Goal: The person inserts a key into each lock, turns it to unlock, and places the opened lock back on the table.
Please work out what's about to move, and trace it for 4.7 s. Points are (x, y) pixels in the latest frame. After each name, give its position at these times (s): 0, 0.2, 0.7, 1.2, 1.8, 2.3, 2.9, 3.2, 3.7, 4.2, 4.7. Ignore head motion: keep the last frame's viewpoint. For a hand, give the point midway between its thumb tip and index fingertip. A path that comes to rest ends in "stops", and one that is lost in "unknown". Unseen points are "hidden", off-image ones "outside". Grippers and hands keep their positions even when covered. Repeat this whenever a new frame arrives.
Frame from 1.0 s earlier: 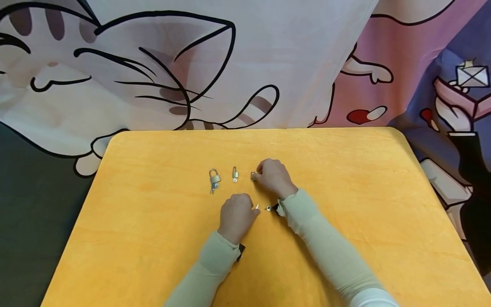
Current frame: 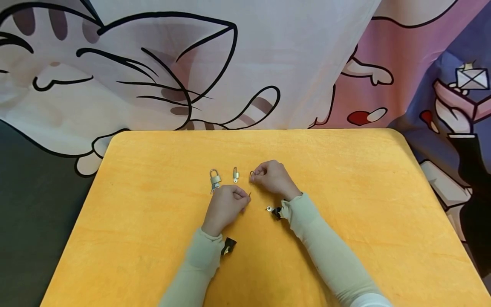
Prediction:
small silver key: (249, 195) (248, 191) (245, 184) stops
left hand: (249, 201) (248, 195) (245, 187) (244, 186) (244, 186) (243, 185) (247, 192) stops

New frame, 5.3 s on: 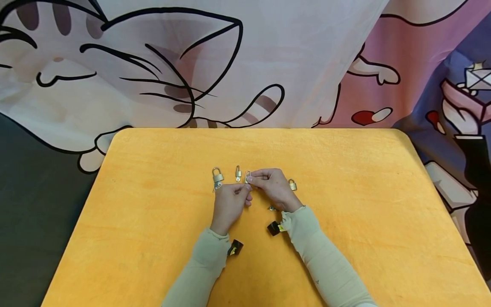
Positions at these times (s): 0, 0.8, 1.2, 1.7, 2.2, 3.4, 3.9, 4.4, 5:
right hand: (247, 178) (246, 179) (246, 178) (247, 178) (248, 176) (252, 175) (254, 178) (256, 176) (261, 172)

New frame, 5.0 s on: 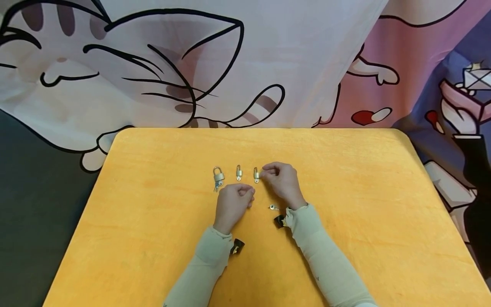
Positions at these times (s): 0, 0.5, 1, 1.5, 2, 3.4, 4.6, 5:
medium brass padlock: (293, 184) (293, 184) (291, 183) (289, 184) (280, 178) (268, 174) stops
silver key: (274, 207) (274, 207) (275, 207) (274, 205) (266, 189) (264, 183) stops
left hand: (254, 190) (262, 197) (273, 207) (273, 209) (265, 196) (263, 187) stops
right hand: (261, 171) (283, 170) (292, 182) (290, 186) (279, 176) (268, 174) stops

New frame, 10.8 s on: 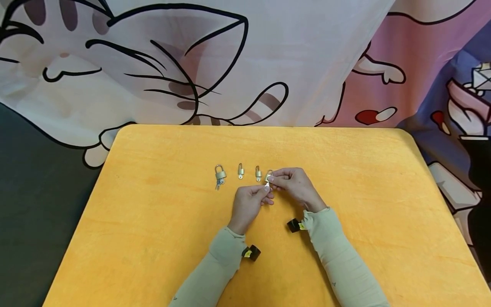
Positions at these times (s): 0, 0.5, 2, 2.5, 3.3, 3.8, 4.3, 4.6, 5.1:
left hand: (271, 190) (271, 190) (270, 188) (269, 189) (269, 189) (269, 191) (269, 191) (264, 188) (255, 184)
right hand: (269, 178) (269, 179) (267, 179) (267, 180) (266, 181) (265, 178) (268, 175) (273, 173) (275, 169)

